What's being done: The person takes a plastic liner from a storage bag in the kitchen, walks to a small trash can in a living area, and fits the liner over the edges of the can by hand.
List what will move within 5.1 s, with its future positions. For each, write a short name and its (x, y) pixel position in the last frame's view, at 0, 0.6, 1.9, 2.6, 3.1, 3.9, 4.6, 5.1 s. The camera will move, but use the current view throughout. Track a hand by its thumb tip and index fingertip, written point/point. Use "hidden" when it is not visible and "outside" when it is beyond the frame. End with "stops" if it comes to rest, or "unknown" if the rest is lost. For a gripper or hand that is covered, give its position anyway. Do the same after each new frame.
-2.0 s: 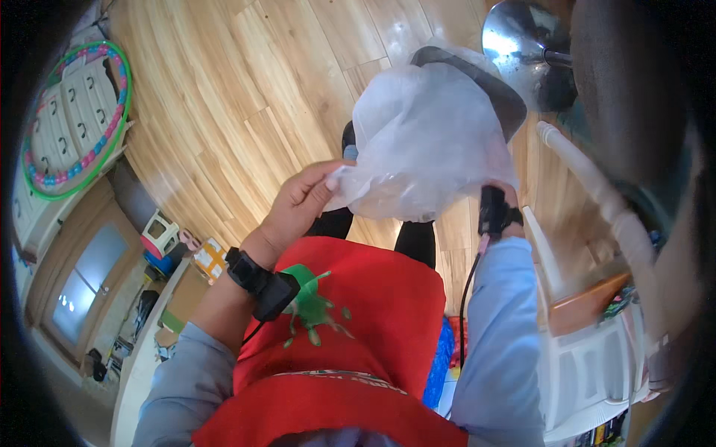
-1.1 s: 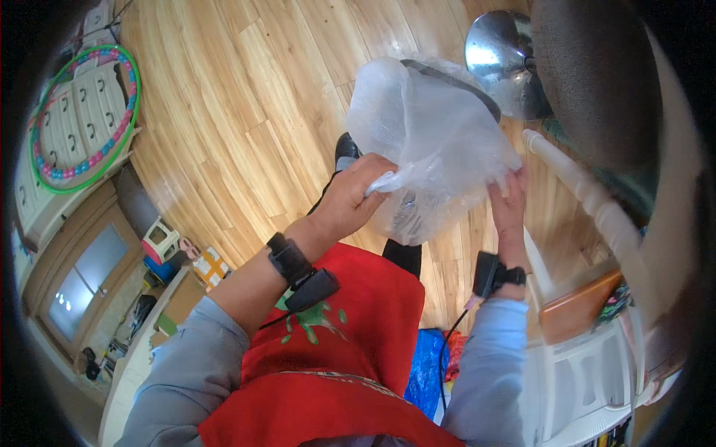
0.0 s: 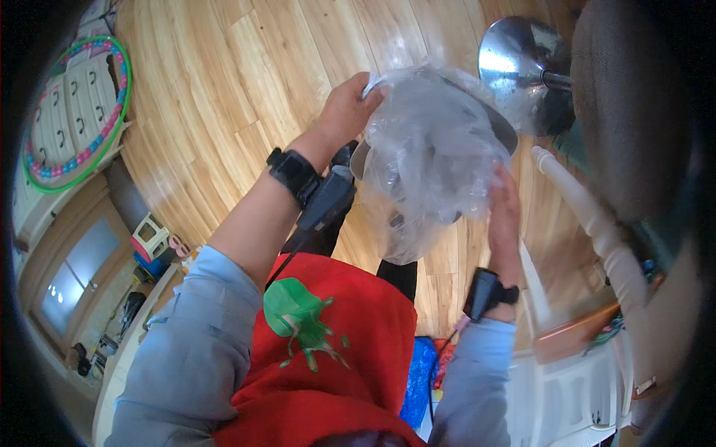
translucent plastic liner: (431, 156) (441, 152) (443, 152) (452, 159) (439, 156) (424, 152) (438, 145) (445, 135)
left hand: (380, 86)/(372, 87) (387, 51)/(397, 56) (401, 161)/(408, 169) (411, 158)/(413, 162) (366, 166)/(365, 171) (350, 171)/(359, 171) (359, 116)/(341, 91) (362, 119)/(356, 89)
right hand: (491, 181)/(491, 167) (532, 158)/(535, 141) (470, 209)/(470, 202) (445, 223)/(445, 217) (428, 221)/(426, 214) (423, 217)/(428, 207) (415, 134)/(416, 130) (416, 143)/(419, 135)

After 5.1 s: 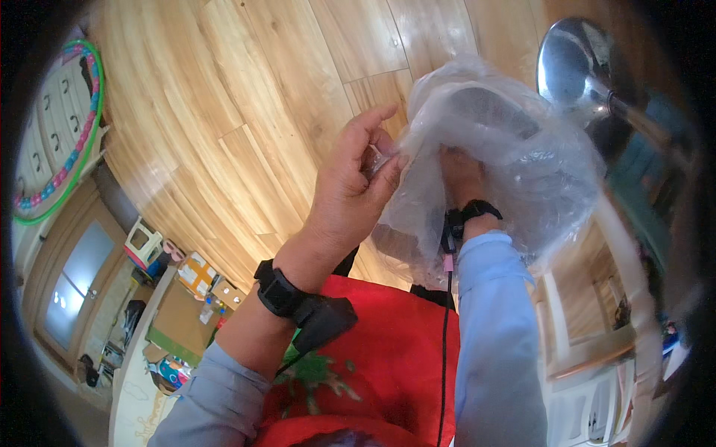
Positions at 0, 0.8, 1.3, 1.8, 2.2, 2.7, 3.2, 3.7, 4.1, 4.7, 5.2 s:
translucent plastic liner: (498, 168) (481, 187) (484, 189) (476, 190) (478, 193) (479, 194) (483, 197) (483, 195) (481, 194) (479, 193) (474, 174)
left hand: (404, 165)/(395, 112) (396, 99)/(395, 120) (409, 76)/(412, 92) (384, 105)/(391, 127) (364, 235)/(370, 228) (370, 228)/(378, 235) (391, 240)/(392, 230) (407, 250)/(406, 244) (378, 245)/(385, 238) (356, 235)/(367, 237) (373, 176)/(382, 174)
right hand: (446, 156)/(449, 145) (586, 169)/(585, 150) (602, 175)/(598, 173) (573, 201)/(566, 187) (511, 279)/(503, 268) (511, 275)/(504, 273) (515, 286)/(504, 279) (509, 283)/(496, 276) (505, 278)/(488, 267) (505, 279)/(488, 264) (501, 251)/(491, 237)

